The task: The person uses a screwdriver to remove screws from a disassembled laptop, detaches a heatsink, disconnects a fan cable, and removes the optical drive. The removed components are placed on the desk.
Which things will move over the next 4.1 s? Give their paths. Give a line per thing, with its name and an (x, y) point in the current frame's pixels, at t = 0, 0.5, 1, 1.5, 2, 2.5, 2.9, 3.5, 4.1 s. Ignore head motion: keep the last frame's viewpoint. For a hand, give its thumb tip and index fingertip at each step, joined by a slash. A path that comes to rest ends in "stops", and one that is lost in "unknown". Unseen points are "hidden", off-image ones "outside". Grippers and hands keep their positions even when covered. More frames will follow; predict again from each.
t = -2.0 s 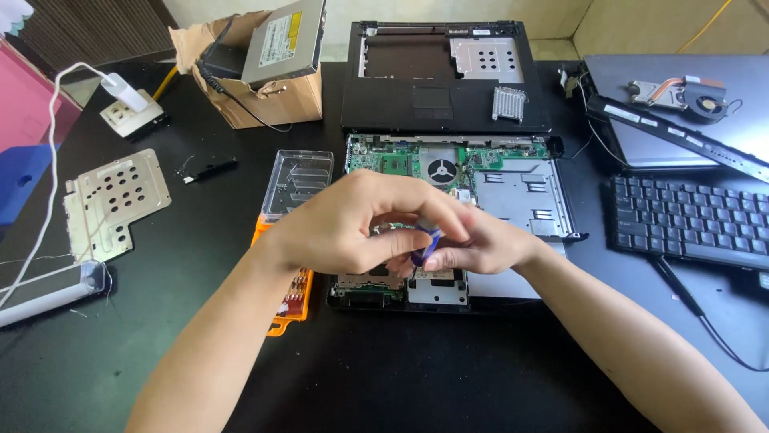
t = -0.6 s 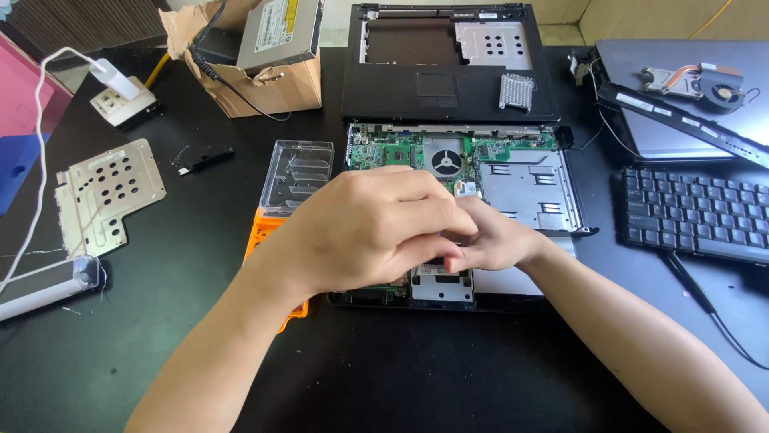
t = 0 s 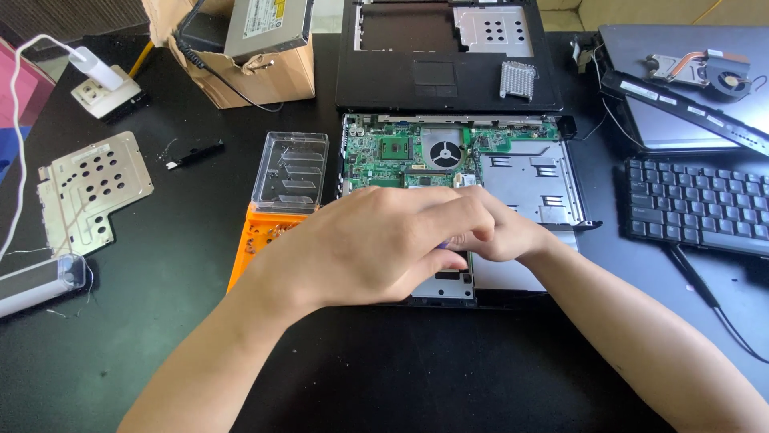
blue and grey screwdriver: (443, 244) (394, 216) (336, 189) (202, 153) (322, 176) (477, 253) (479, 243) (483, 232) hidden
left hand: (452, 264)/(475, 232) (443, 179)/(410, 177) (391, 127)/(355, 133) (255, 48)/(203, 72) (396, 160)/(308, 131) (478, 199)/(473, 209) (466, 201)/(482, 210) (477, 249)/(504, 211) (473, 253)/(517, 225)
right hand: (443, 239)/(447, 240) (442, 253)/(408, 234) (412, 278)/(392, 262) (280, 195)/(293, 183) (408, 161)/(406, 161) (454, 186)/(441, 194) (492, 214)/(489, 230) (480, 245)/(460, 217) (474, 213)/(456, 215)

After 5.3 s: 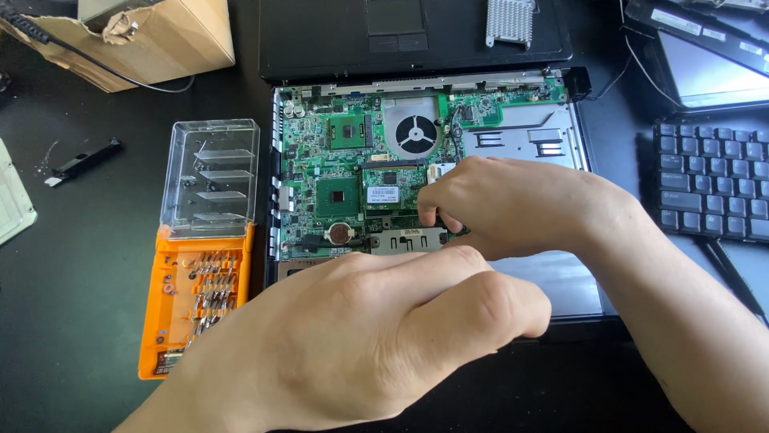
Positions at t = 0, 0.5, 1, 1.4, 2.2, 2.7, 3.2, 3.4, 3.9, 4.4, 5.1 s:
blue and grey screwdriver: hidden hidden (429, 283) hidden hidden hidden (515, 387) hidden hidden hidden hidden
left hand: (478, 408)/(526, 319) (468, 348)/(522, 318) (507, 330)/(390, 249) (493, 388)/(494, 376) (508, 347)/(623, 272) (528, 371)/(615, 313) (557, 410)/(625, 340) (519, 364)/(621, 376) (510, 375)/(614, 374) (524, 358)/(609, 341) (564, 405)/(533, 366)
right hand: (443, 246)/(435, 232) (481, 222)/(436, 233) (490, 375)/(445, 292) (481, 324)/(443, 324) (513, 333)/(489, 294) (524, 337)/(494, 299) (510, 353)/(475, 311) (534, 349)/(502, 327) (561, 345)/(491, 318) (559, 381)/(488, 311) (461, 353)/(428, 286)

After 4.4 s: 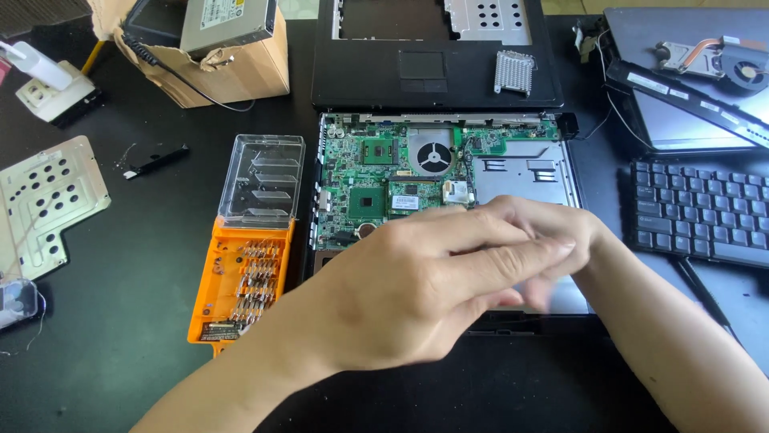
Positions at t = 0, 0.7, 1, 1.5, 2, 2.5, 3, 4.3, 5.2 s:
blue and grey screwdriver: hidden hidden hidden hidden (477, 268) hidden hidden (95, 106) (293, 185)
metal drive bracket with black centre: (434, 287) (434, 287) (434, 287) (434, 287) (434, 287) (434, 287) (434, 287) (434, 287) (416, 283)
left hand: (513, 288)/(560, 243) (539, 310)/(517, 273) (508, 297)/(573, 251) (465, 290)/(573, 259) (479, 276)/(551, 229) (496, 285)/(553, 258) (496, 275)/(531, 220) (245, 220)/(206, 165) (343, 184)/(331, 121)
right hand: (538, 308)/(488, 274) (467, 303)/(443, 255) (506, 313)/(413, 238) (508, 297)/(409, 233) (514, 278)/(452, 221) (487, 279)/(508, 250) (457, 296)/(454, 263) (311, 246)/(319, 235) (414, 246)/(418, 232)

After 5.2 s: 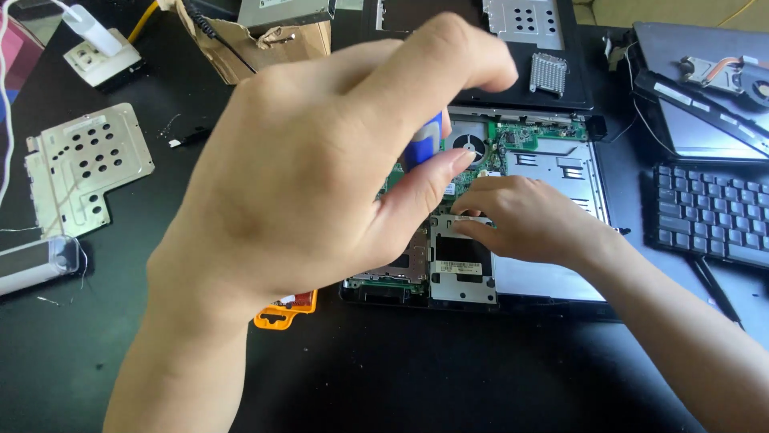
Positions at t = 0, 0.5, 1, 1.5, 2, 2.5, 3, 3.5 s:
blue and grey screwdriver: (423, 142) (455, 164) (454, 172) (434, 151) (165, 19) (175, 42) (383, 108) (311, 252)
metal drive bracket with black centre: (461, 259) (468, 257) (470, 255) (484, 253) (328, 140) (474, 32) (556, 56) (570, 61)
left hand: (454, 147)/(488, 85) (467, 171)/(504, 120) (470, 185)/(495, 137) (459, 161)/(484, 113) (295, 86)/(291, 8) (267, 65)/outside (415, 106)/(422, 37) (307, 276)/(314, 259)
right hand: (453, 228)/(454, 216) (444, 241)/(457, 215) (447, 237)/(465, 214) (465, 230)/(472, 217) (347, 100)/(344, 105) (512, 24)/(507, 13) (591, 48)/(594, 45) (550, 132)/(557, 107)

